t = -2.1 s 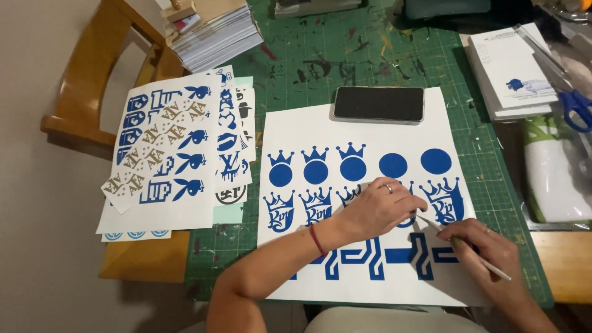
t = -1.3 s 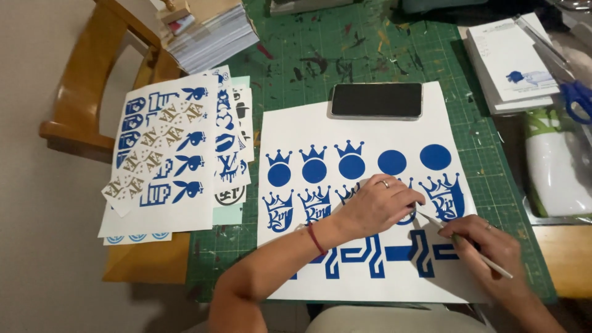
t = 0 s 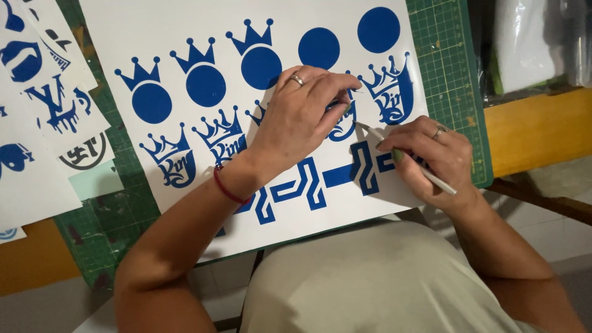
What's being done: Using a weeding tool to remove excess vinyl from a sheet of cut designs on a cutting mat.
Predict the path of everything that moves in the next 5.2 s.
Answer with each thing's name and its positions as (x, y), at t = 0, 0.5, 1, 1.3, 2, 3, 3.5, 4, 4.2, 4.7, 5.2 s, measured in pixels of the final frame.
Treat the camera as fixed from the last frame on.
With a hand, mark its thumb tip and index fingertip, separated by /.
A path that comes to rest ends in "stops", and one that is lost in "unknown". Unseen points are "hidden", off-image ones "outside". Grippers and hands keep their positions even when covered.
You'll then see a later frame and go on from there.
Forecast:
silver craft knife: (407, 158) (407, 152) (404, 150) (402, 150) (402, 142) (456, 143) (392, 165) (397, 120) (393, 117) (400, 116) (395, 116)
blue vinyl scrap: (352, 96) (349, 97) (351, 98) (355, 104) (350, 98) (342, 98) (335, 85) (331, 78) stops
left hand: (344, 104)/(358, 82) (337, 93)/(349, 83) (341, 99)/(342, 86) (347, 106)/(347, 94) (344, 103)/(346, 94) (337, 99)/(340, 88) (327, 86)/(330, 78) (323, 82)/(324, 73) stops
right hand: (401, 151)/(385, 148) (408, 147)/(391, 139) (402, 149)/(387, 137) (400, 148)/(385, 139) (403, 141)/(387, 130) (458, 136)/(441, 134) (392, 180)/(368, 153) (402, 109)/(384, 120) (396, 105)/(381, 117) (404, 102)/(388, 113) (400, 104)/(385, 114)

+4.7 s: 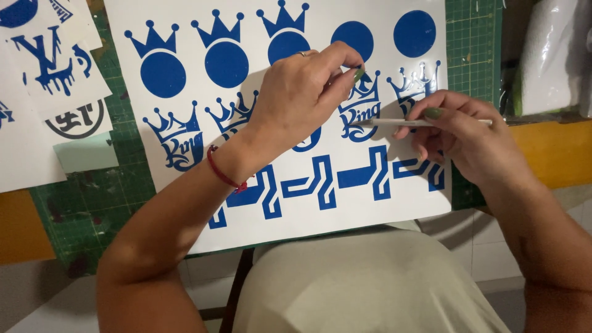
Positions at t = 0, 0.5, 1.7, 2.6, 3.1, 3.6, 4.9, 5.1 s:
silver craft knife: (424, 123) (418, 123) (417, 124) (496, 119) (437, 157) (434, 154) (490, 147) (490, 147)
blue vinyl scrap: (362, 70) (362, 70) (364, 77) (357, 62) (336, 42) hidden hidden hidden
left hand: (354, 76)/(357, 63) (355, 76)/(356, 64) (357, 82)/(359, 70) (346, 62)/(349, 53) (328, 42)/(331, 28) outside (379, 99)/(414, 75) (382, 101)/(424, 73)
right hand: (430, 110)/(412, 119) (426, 112)/(409, 119) (424, 117)/(406, 118) (517, 113)/(495, 115) (451, 166)/(428, 153) (448, 164)/(425, 147) (502, 149)/(486, 144) (503, 146)/(484, 142)

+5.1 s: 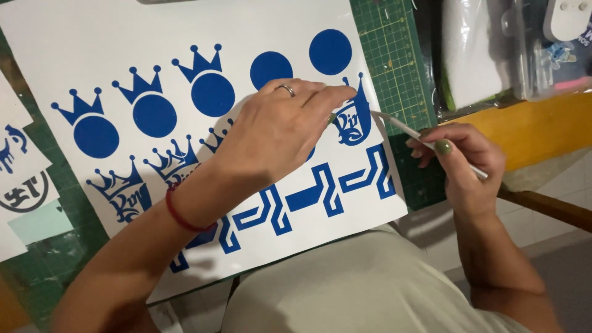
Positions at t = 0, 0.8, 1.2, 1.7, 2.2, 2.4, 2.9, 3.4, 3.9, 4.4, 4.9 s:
silver craft knife: (431, 144) (431, 139) (429, 131) (436, 128) (437, 136) (437, 138) (415, 163) (417, 158) stops
left hand: (316, 119)/(348, 88) (336, 150)/(342, 84) (353, 121)/(343, 105) (342, 104)/(335, 102) (340, 109)/(344, 101) (332, 102)/(338, 99) (317, 127)/(327, 112) (327, 151)/(362, 122) (330, 146)/(358, 105) (340, 116)/(376, 85) (346, 105)/(367, 66)
right hand: (441, 142)/(425, 140) (436, 135)/(423, 135) (429, 120)/(412, 129) (434, 114)/(419, 119) (440, 132)/(425, 136) (451, 137)/(435, 133) (425, 158)/(411, 159) (426, 149)/(412, 153) stops

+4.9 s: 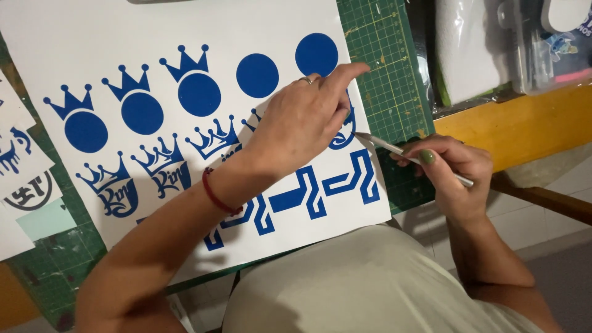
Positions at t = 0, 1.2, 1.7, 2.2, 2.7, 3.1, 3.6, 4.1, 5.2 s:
silver craft knife: (413, 158) (408, 147) (405, 146) (403, 143) (402, 143) (405, 145) (407, 144) (416, 141) (401, 140)
left hand: (342, 106)/(362, 66) (327, 102)/(330, 96) (338, 111)/(345, 101) (339, 106)/(345, 95) (335, 107)/(353, 91) (349, 107)/(363, 88) (333, 89)/(356, 79) (328, 87)/(334, 94) (335, 97)/(338, 89)
right hand: (423, 153)/(409, 153) (418, 151)/(407, 143) (419, 144)/(403, 142) (414, 145)/(400, 136) (416, 143)/(401, 138) (417, 144)/(403, 139) (421, 145)/(406, 139) (434, 140)/(417, 138) (405, 144)/(398, 133)

